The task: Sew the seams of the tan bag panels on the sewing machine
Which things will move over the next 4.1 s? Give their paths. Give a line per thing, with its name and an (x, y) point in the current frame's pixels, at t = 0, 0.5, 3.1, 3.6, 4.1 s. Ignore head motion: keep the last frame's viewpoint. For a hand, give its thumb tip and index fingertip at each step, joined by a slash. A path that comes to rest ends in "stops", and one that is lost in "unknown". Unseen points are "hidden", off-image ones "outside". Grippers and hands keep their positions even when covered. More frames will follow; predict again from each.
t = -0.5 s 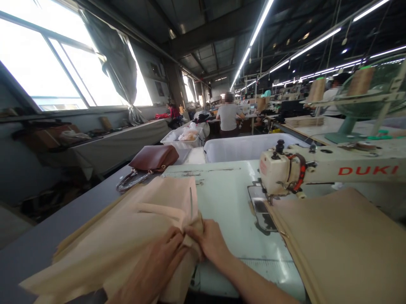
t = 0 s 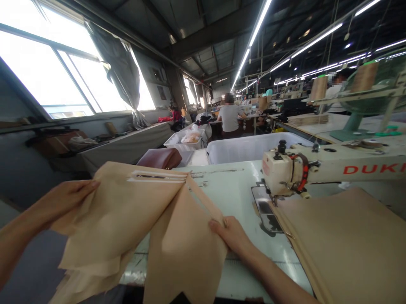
stack of tan fabric panels: (146, 228) (150, 231) (139, 229) (144, 208) (154, 231)
right hand: (211, 221)/(216, 233) (215, 225)/(213, 210) (177, 226)/(181, 225) (207, 221)/(213, 227) (216, 238)/(220, 241)

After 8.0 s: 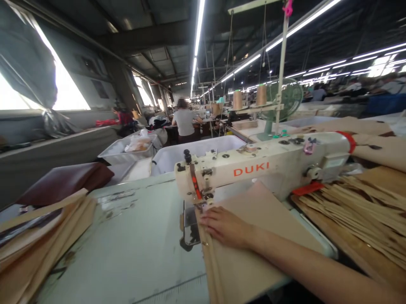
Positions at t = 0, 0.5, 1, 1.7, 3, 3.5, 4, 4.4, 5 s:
tan panel with zipper slot: hidden (29, 274) (106, 265) (175, 256) (173, 271) (177, 242) (176, 237) (177, 252) outside
tan fabric piece with zipper: (247, 245) (259, 239) (262, 241) (264, 242) (255, 253) (252, 229) (246, 220) (256, 238) (280, 266)
right hand: (211, 231)/(201, 225) (208, 232)/(199, 223) (213, 253)/(205, 236) (217, 249)/(205, 240) (220, 234)/(209, 232) (213, 225)/(205, 219) (213, 221)/(203, 215) (213, 220)/(205, 215) outside

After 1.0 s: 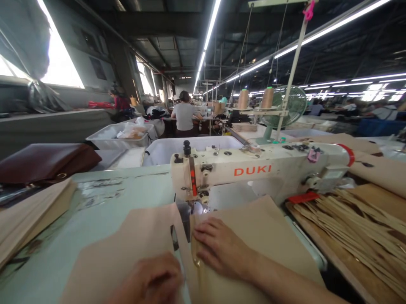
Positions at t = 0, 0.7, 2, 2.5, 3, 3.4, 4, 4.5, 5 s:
tan panel with zipper slot: (67, 264) (155, 258) (151, 275) (159, 242) (158, 237) (158, 254) outside (156, 289) (145, 295)
tan fabric piece with zipper: (254, 249) (257, 250) (252, 262) (248, 238) (244, 228) (249, 246) (264, 262) (260, 258) (260, 256)
right hand: (198, 257)/(191, 238) (202, 253)/(191, 242) (208, 237)/(196, 234) (201, 226)/(193, 219) (202, 222)/(191, 214) (202, 221)/(193, 214) outside outside outside

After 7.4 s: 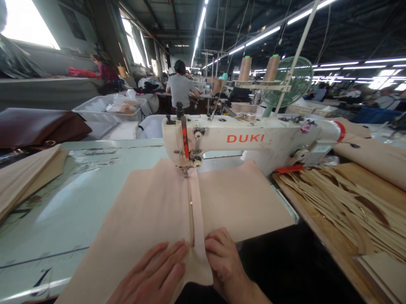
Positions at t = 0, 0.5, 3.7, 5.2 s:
tan panel with zipper slot: (149, 232) (150, 233) (153, 188) (150, 170)
tan fabric piece with zipper: (241, 201) (242, 202) (234, 175) (226, 163)
right hand: (205, 253)/(201, 266) (204, 252)/(200, 266) (197, 181)/(186, 177) (198, 179)/(186, 174)

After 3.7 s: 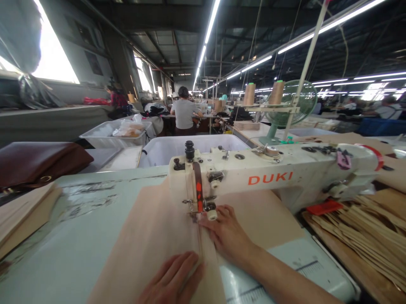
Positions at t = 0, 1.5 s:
tan panel with zipper slot: (155, 245) (153, 218)
tan fabric piece with zipper: (257, 220) (245, 203)

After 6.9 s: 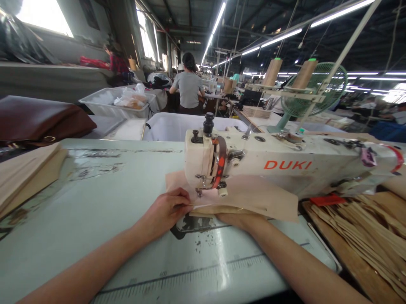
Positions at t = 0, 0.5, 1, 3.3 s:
tan panel with zipper slot: (232, 194) (233, 197) (232, 199) (219, 194)
left hand: (192, 205)/(192, 213) (191, 208)/(194, 216) (188, 239)/(196, 213) (196, 235)/(204, 206)

